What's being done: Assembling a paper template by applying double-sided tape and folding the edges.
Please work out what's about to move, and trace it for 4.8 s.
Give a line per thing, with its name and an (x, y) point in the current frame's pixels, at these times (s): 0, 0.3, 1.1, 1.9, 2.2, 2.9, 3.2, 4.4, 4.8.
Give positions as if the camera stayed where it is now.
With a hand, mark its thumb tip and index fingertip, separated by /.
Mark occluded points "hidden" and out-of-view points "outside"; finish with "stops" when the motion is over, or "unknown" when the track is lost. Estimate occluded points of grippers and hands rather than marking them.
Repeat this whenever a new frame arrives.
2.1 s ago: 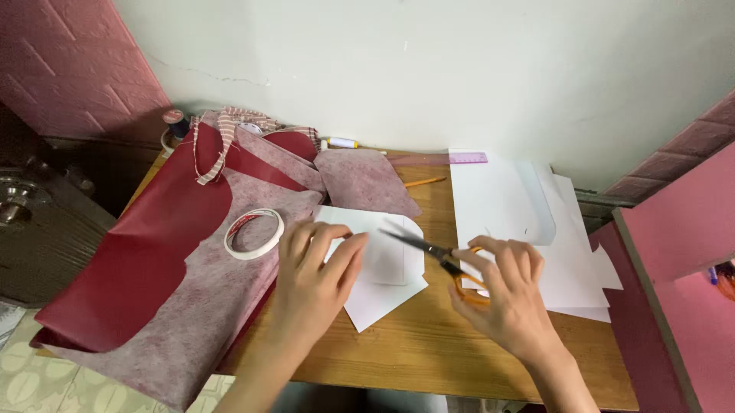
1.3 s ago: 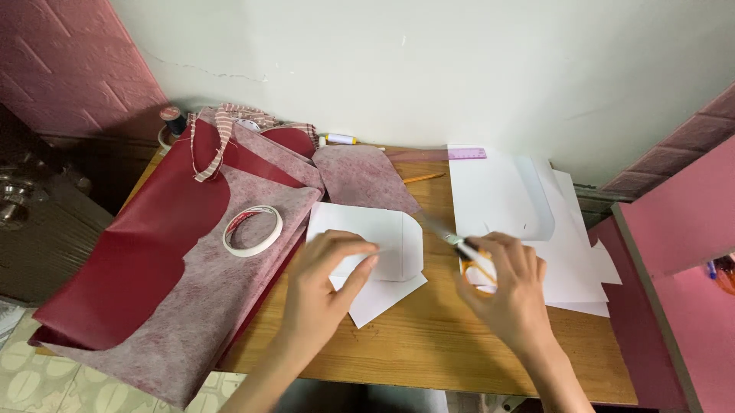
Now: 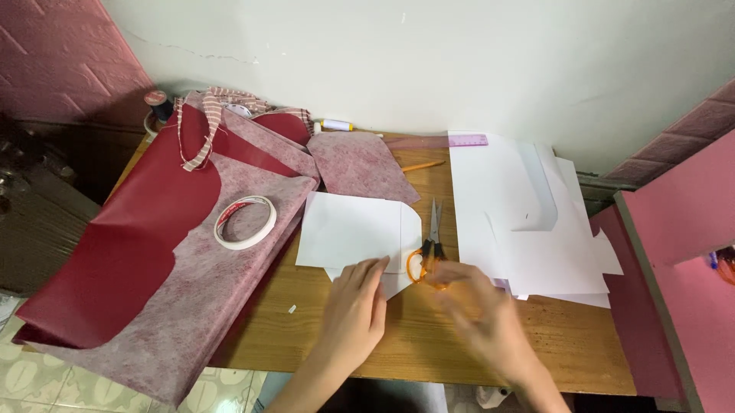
orange-handled scissors: (432, 248) (430, 248) (481, 233) (454, 197) stops
white paper template with fold line: (358, 232) (360, 228) (348, 238) (353, 243) (404, 337) (405, 334) (403, 333) (412, 333) (414, 333)
small white tape strip: (417, 263) (415, 237) (578, 186) (478, 201) (450, 205) (373, 277) (372, 281) stops
left hand: (380, 289)/(387, 260) (378, 290)/(388, 258) (367, 284)/(365, 254) (353, 279)/(360, 265) (409, 302)/(402, 267) (403, 323)/(377, 306) (398, 321)/(378, 308) (400, 322)/(372, 290) (401, 323)/(371, 291)
right hand: (438, 297)/(437, 270) (418, 280)/(417, 251) (548, 229)/(579, 204) (509, 200)/(521, 176) (476, 209)/(462, 210) (377, 262)/(379, 269) (381, 264)/(377, 275) (373, 268)/(374, 275) (375, 275)/(374, 277)

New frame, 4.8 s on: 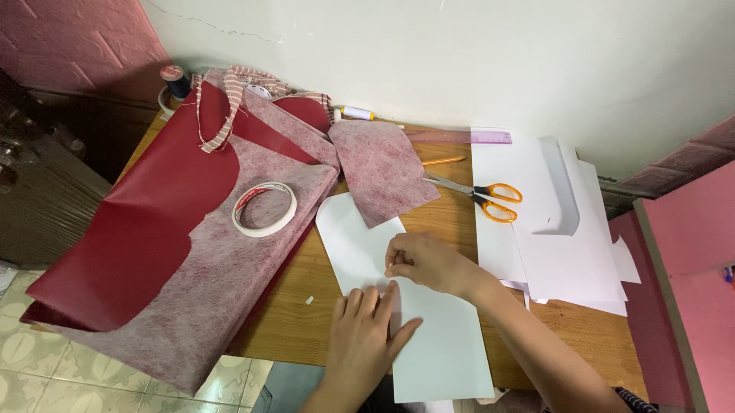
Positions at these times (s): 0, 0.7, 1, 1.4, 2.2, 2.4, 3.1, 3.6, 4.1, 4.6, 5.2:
roll of double-sided tape: (264, 209) (264, 209) (264, 209) (264, 209) (264, 209) (264, 209) (264, 209) (264, 207) (416, 279) (410, 280) (404, 283)
left hand: (421, 320)/(392, 286) (419, 320)/(391, 287) (419, 320)/(390, 285) (419, 321)/(391, 286) (419, 320)/(390, 287) (419, 319)/(390, 289) (420, 317)/(389, 284) (267, 232)/(263, 230) (429, 329)/(429, 323) (427, 333)/(427, 323) (427, 316)/(431, 309)
right hand: (395, 269)/(393, 272) (387, 278)/(397, 271) (398, 254)/(396, 265) (391, 265)/(396, 267) (391, 261)/(397, 268) (393, 263)/(398, 269) (424, 251)/(417, 252) (548, 297)/(509, 311) (459, 305)/(463, 267) (454, 314)/(458, 297) (449, 318)/(456, 294)

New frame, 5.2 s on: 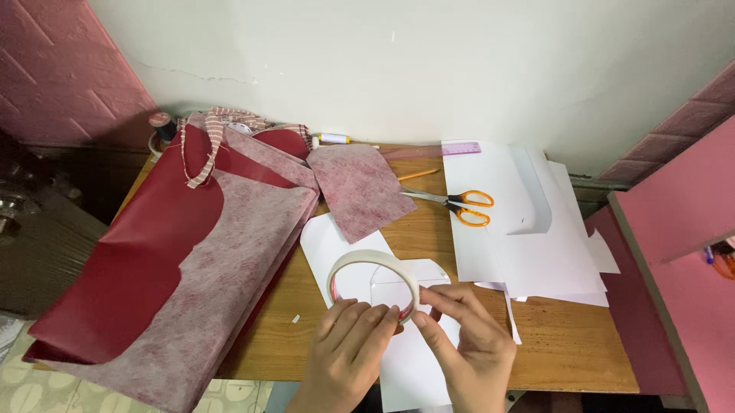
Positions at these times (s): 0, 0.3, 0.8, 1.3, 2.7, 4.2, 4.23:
orange-handled scissors: (451, 202) (451, 202) (451, 202) (452, 201) (410, 314) (424, 302) (424, 299)
roll of double-sided tape: (372, 289) (372, 282) (325, 273) (318, 279) (344, 302) (243, 227) (243, 227)
left hand: (394, 317)/(397, 310) (397, 326)/(394, 316) (331, 287)/(339, 279) (313, 279)/(319, 269) (369, 290)/(367, 286) (367, 261)/(366, 261) (363, 256)/(362, 256)
right hand: (413, 316)/(418, 294) (425, 306)/(423, 305) (477, 202)/(470, 194) (469, 210)/(467, 198) (395, 346)/(440, 340) (442, 312)/(440, 286) (435, 314)/(446, 293)

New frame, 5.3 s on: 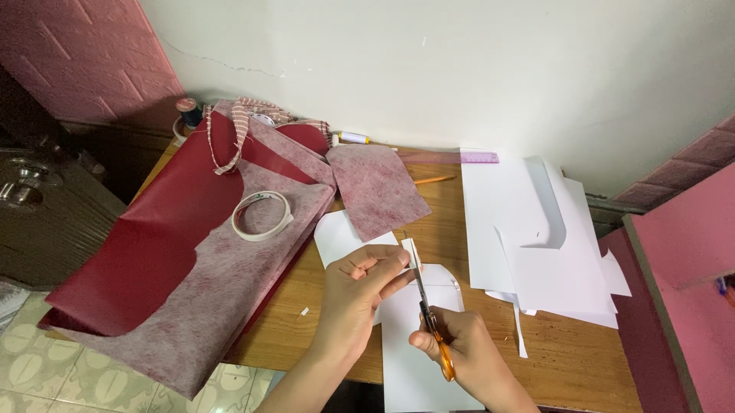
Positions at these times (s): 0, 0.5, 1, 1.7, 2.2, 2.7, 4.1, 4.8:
orange-handled scissors: (427, 314) (425, 312) (426, 312) (463, 279) (494, 229) stops
white paper template with fold line: (416, 346) (416, 346) (416, 346) (416, 346) (416, 346) (416, 346) (431, 334) (444, 321)
small white tape strip: (409, 252) (406, 250) (406, 252) (378, 242) (366, 265) (419, 308) (519, 303) (498, 294)
left hand: (403, 256)/(405, 258) (399, 255)/(404, 258) (398, 256)/(403, 259) (370, 247)/(379, 245) (342, 260)/(360, 269) (407, 289)/(415, 317) (414, 305)/(406, 267) (421, 278)/(426, 248)
right hand: (412, 337)/(432, 347) (407, 332)/(447, 346) (404, 336)/(441, 356) (440, 297)/(445, 304) (501, 245)/(513, 239) (433, 303)/(425, 290) (532, 328)/(523, 312) (514, 315)/(506, 303)

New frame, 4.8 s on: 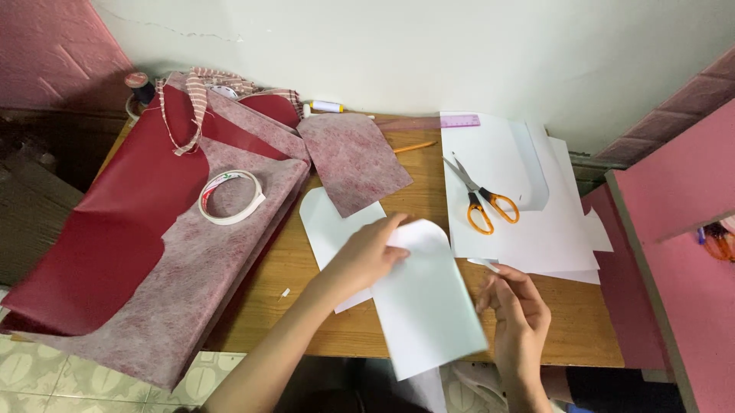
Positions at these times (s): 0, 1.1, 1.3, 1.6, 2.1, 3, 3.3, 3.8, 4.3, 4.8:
white paper template with fold line: (425, 299) (386, 312) (386, 313) (385, 313) (385, 314) (397, 318) (399, 319) (403, 324) (397, 320) (380, 317)
small white tape strip: (483, 264) (367, 255) (367, 256) (366, 256) (374, 247) hidden hidden hidden hidden hidden
left hand: (405, 253)/(408, 221) (385, 257)/(391, 243) (383, 256)/(391, 244) (384, 255)/(394, 250) (377, 253)/(385, 267) (381, 261)/(395, 251) (385, 262)/(396, 266) (387, 256)/(395, 252) (387, 261)/(401, 253) (383, 252)/(401, 247)
right hand: (499, 284)/(491, 273) (391, 239)/(384, 238) (391, 241)/(382, 238) (391, 239)/(387, 242) (390, 241)/(388, 245) (397, 245)/(396, 253) (395, 244)/(397, 255) (399, 242)/(397, 247) (398, 252)/(398, 254) (393, 247)/(391, 247)

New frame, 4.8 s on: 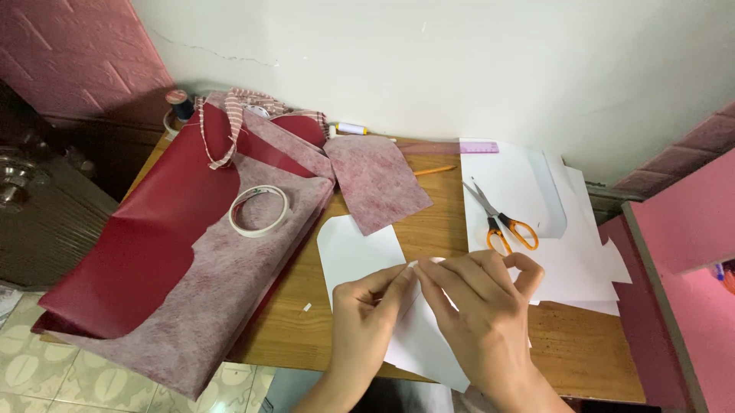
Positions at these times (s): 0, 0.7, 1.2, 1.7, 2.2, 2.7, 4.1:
white paper template with fold line: (427, 333) (437, 312) (433, 322) (439, 313) (441, 316) (443, 316) (436, 328)
left hand: (413, 271)/(428, 267) (413, 276)/(426, 262) (419, 278)/(432, 262) (416, 281)/(429, 261) (417, 283)/(430, 261) (419, 284)/(426, 260) (400, 262)/(406, 279)
right hand: (424, 267)/(422, 266) (461, 247)/(457, 238) (430, 278)/(438, 284) (437, 267)/(429, 275) (436, 267)/(429, 273) (429, 263)/(444, 279) (458, 284)/(455, 298)

